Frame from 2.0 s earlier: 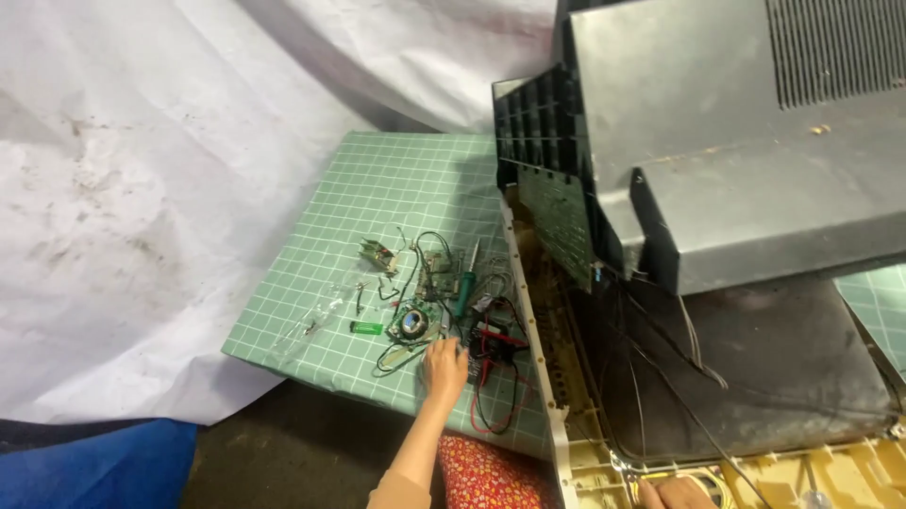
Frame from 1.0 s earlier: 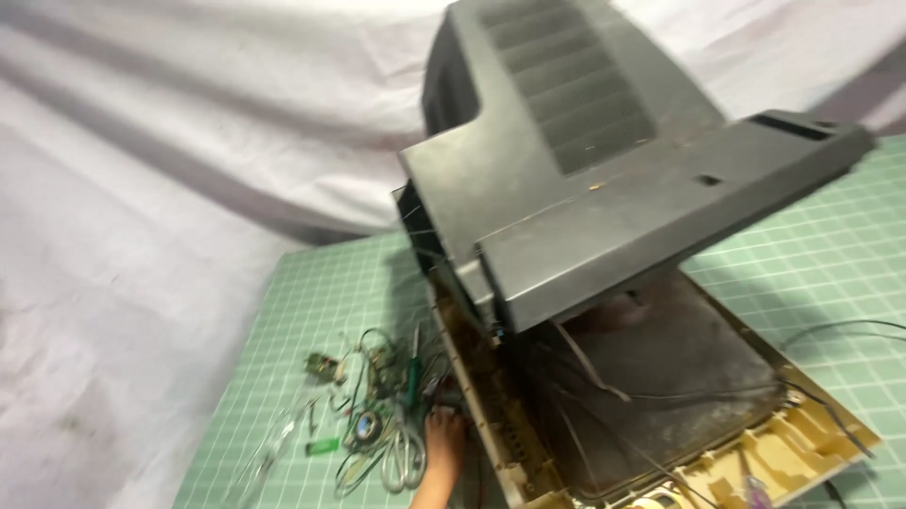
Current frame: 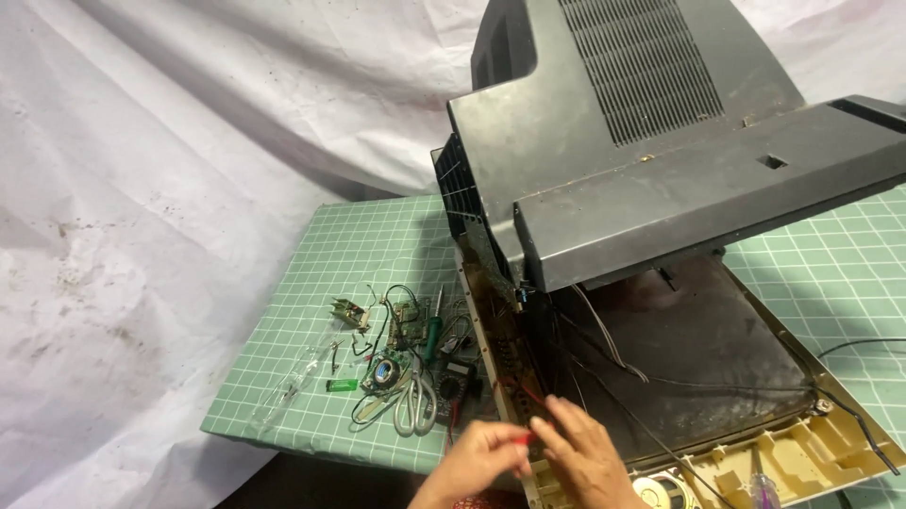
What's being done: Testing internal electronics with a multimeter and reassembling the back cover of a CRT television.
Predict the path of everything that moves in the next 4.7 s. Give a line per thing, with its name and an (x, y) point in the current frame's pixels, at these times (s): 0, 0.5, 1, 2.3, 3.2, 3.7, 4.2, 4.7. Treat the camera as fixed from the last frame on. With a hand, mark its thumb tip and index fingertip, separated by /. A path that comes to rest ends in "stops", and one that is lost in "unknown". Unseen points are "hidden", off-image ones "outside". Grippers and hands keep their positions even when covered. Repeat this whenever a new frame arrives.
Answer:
red multimeter probe: (521, 440) (550, 397) (533, 367) (597, 421) (572, 441) (558, 443) stops
black multimeter probe: hidden (565, 405) (547, 371) (613, 431) (590, 449) (576, 449) (569, 454) (570, 455)
left hand: (520, 441)/(532, 445) (539, 425)/(546, 396) (519, 390)/(523, 371) (453, 395)/(433, 361) (467, 404)/(432, 387) (458, 404)/(429, 387) (448, 403)/(439, 397) (445, 404)/(444, 401)
right hand: (552, 455)/(544, 420) (561, 427)/(551, 411) (538, 397)/(529, 402) (605, 447)/(589, 439) (583, 462)/(570, 453) (568, 463)/(559, 471) (563, 466)/(553, 463) (565, 470)/(555, 463)

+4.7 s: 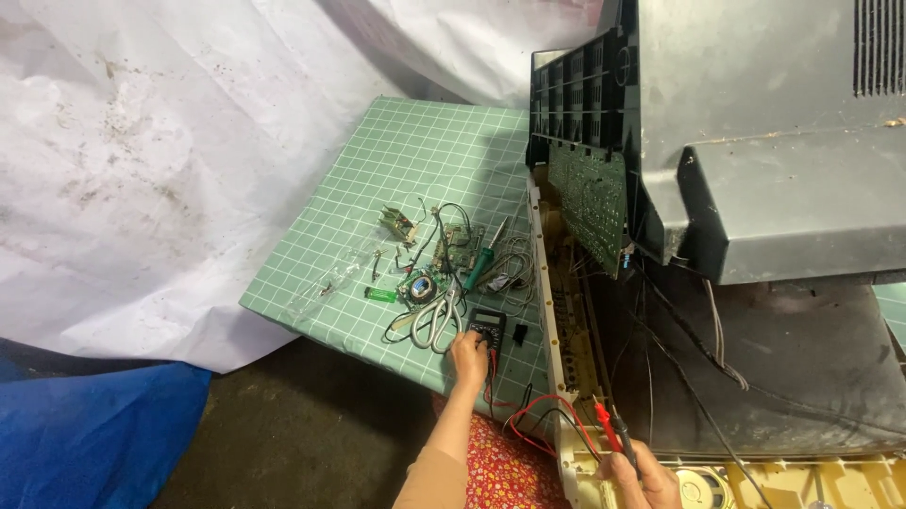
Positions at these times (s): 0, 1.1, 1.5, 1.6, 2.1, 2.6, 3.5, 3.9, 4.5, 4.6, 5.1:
red multimeter probe: (607, 427) (616, 432) (600, 414) (599, 413) (621, 349) (620, 303) (576, 252) (572, 253) (577, 259) (578, 257) (551, 255)
black multimeter probe: (623, 437) (633, 441) (617, 426) (615, 423) (639, 358) (637, 307) (706, 307) (681, 303) (674, 313) (689, 317) (593, 311)
black digital multimeter: (486, 332) (487, 334) (490, 352) (490, 353) (489, 357) stops
left hand: (481, 341)/(481, 337) (480, 345)/(483, 338) (481, 360)/(486, 350) (483, 361)/(487, 352) (508, 347)/(510, 337) (622, 334)/(634, 324) (566, 261)/(569, 257) (563, 264)/(566, 259) (567, 271)/(569, 267) (568, 271)/(570, 267) (552, 274)/(561, 273)
right hand: (616, 451)/(602, 439) (626, 460)/(610, 452) (610, 443)/(596, 449) (607, 441)/(594, 444) (624, 385)/(605, 374) (624, 338)/(612, 350) (690, 317)/(688, 309) (671, 320)/(671, 307) (658, 332)/(658, 322) (669, 331)/(667, 325) (598, 324)/(587, 311)

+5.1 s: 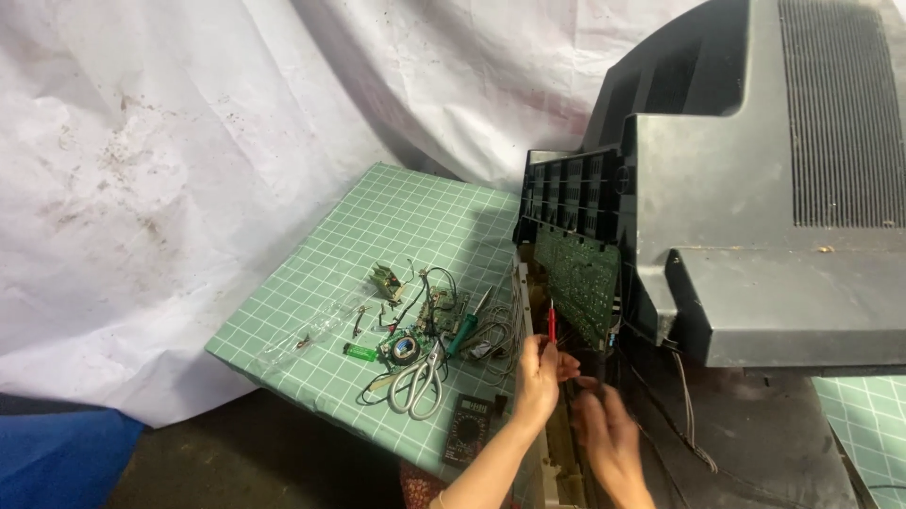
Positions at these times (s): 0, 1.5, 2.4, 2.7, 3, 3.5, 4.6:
red multimeter probe: (551, 327) (577, 400) (570, 393) (576, 397) (578, 398) (580, 399) (574, 363)
black multimeter probe: (587, 383) (641, 400) (639, 400) (635, 398) (634, 399) (631, 398) (616, 384)
left hand: (552, 345)/(559, 344) (573, 420)/(577, 422) (569, 413)/(572, 414) (573, 418)/(576, 416) (579, 419)/(579, 417) (579, 421)/(578, 417) (574, 381)/(573, 381)
right hand: (593, 396)/(581, 383) (643, 414)/(642, 387) (640, 408)/(632, 388) (637, 408)/(629, 387) (634, 408)/(627, 387) (631, 408)/(625, 387) (621, 404)/(612, 388)

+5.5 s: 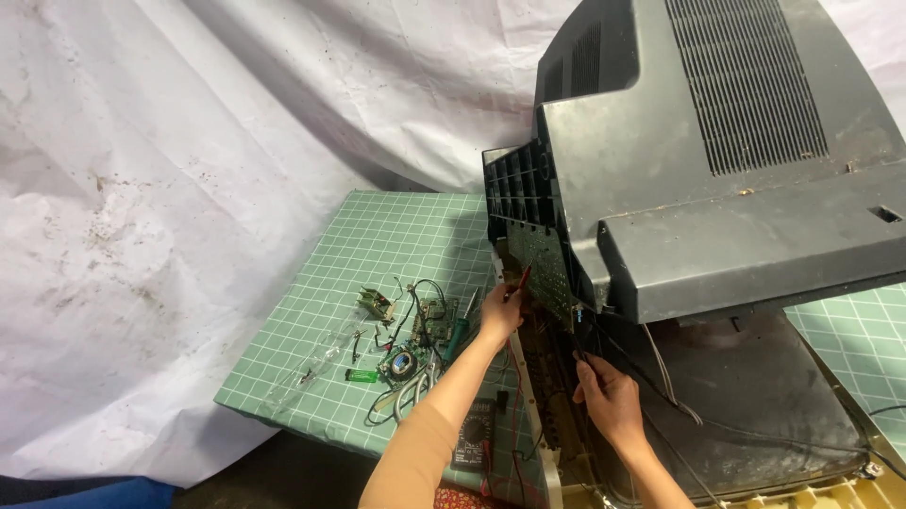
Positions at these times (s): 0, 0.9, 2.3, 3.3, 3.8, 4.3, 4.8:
red multimeter probe: (522, 281) (513, 282) (492, 267) (494, 271) (506, 281) stops
black multimeter probe: (578, 349) (548, 348) (514, 287) (519, 277) (530, 289) (524, 289) (521, 286)
left hand: (519, 289)/(522, 294) (520, 289)/(527, 292) (491, 289)/(490, 283) (501, 280)/(509, 285) (514, 293)/(515, 301) (510, 287)/(510, 290) (500, 290)/(511, 291)
right hand: (582, 366)/(571, 366) (543, 374)/(534, 379) (416, 446)/(420, 406) (471, 393)/(467, 398) (529, 331)/(529, 312) (589, 344)/(575, 339) (501, 318)/(507, 295)

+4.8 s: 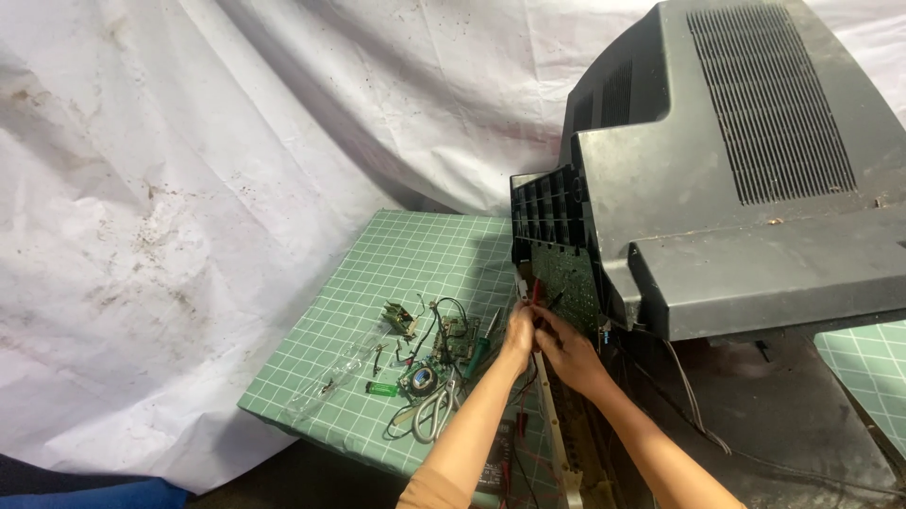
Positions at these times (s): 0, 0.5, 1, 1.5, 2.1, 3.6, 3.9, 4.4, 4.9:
red multimeter probe: (535, 294) (541, 301) (530, 287) (544, 295) (542, 291) (564, 309) (560, 322) (558, 331) (549, 322)
black multimeter probe: (552, 303) (553, 289) (555, 290) (556, 309) (565, 311) (581, 315) (579, 335) (575, 343) (572, 341)
left hand: (530, 306)/(540, 308) (538, 306)/(546, 308) (535, 294)/(540, 296) (539, 303)/(540, 302) (539, 305)/(543, 300) (560, 322)/(568, 328) (556, 338)/(567, 334) (557, 347)/(564, 346) (550, 341)/(559, 345)
right hand: (535, 330)/(539, 309) (532, 313)/(538, 292) (547, 315)/(543, 296) (548, 326)/(556, 306) (557, 331)/(561, 329) (575, 347)/(574, 333) (573, 365)/(584, 339) (572, 368)/(568, 354) (561, 354)/(555, 354)

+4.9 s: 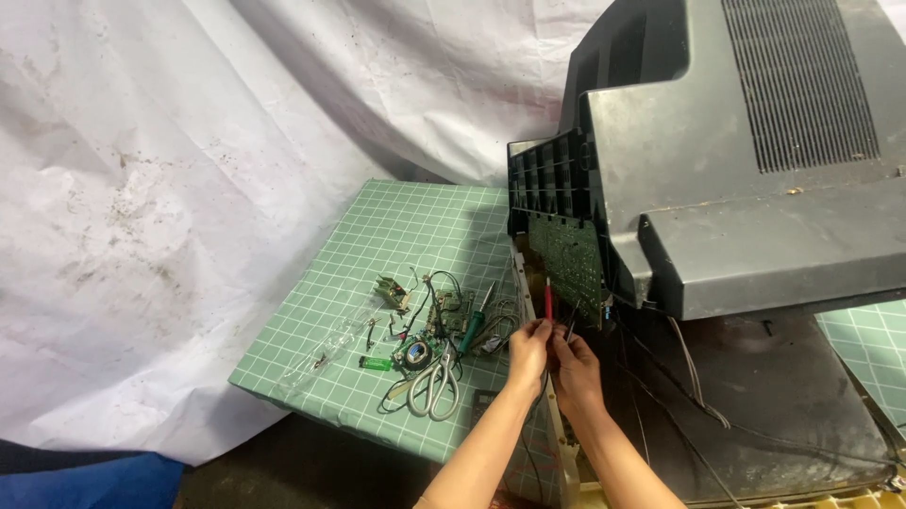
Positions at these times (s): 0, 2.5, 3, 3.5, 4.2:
red multimeter probe: (548, 304) (559, 311) (558, 311) (559, 315) (563, 317)

